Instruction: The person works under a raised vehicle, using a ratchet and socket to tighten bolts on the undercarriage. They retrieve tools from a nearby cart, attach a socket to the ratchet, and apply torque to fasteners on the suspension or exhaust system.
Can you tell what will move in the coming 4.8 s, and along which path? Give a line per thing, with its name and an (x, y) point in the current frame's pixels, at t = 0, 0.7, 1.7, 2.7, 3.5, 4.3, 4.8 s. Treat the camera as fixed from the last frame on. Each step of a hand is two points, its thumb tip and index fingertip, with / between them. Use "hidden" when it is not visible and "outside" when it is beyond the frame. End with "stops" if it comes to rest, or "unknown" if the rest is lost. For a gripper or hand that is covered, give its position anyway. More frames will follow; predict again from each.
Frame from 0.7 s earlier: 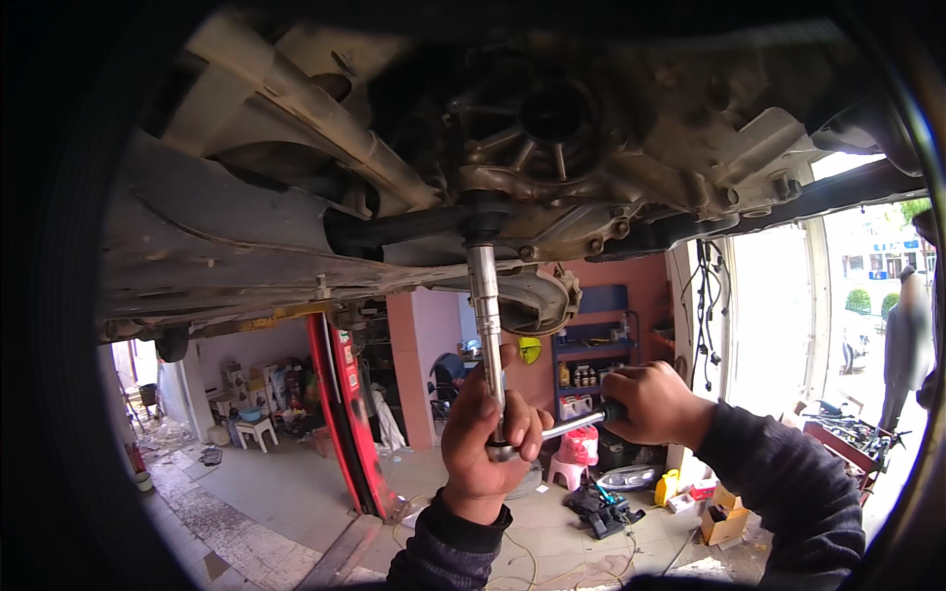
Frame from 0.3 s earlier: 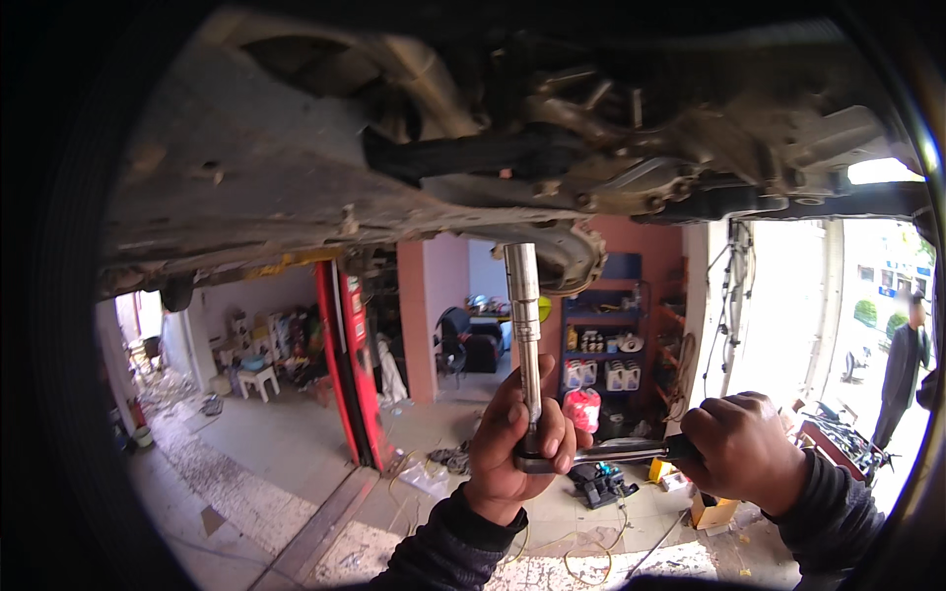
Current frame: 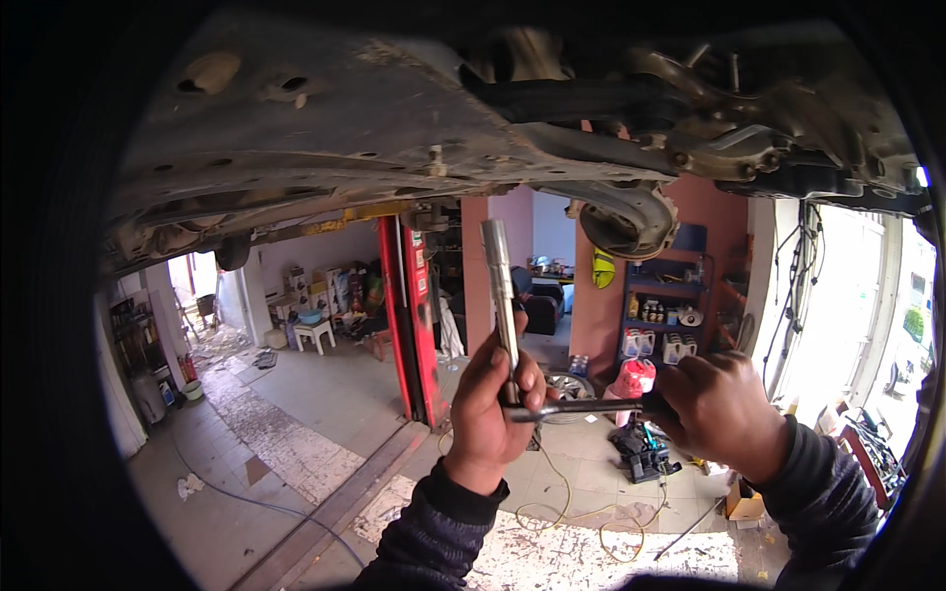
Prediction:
chrome ratchet wrench with extension and socket: (511, 362) (453, 310) (439, 281) (426, 291) (429, 289) (422, 287) (434, 280)
left hand: (496, 351)/(521, 312) (441, 302)/(460, 270) (476, 377)/(483, 302) (459, 186)/(446, 202) (459, 185)/(448, 195) stops
right hand: (655, 413)/(664, 382) (575, 351)/(595, 326) (420, 368)/(420, 328) (382, 360)/(403, 354) (381, 369)/(403, 357) (391, 346)/(409, 343) (395, 362)/(413, 353)

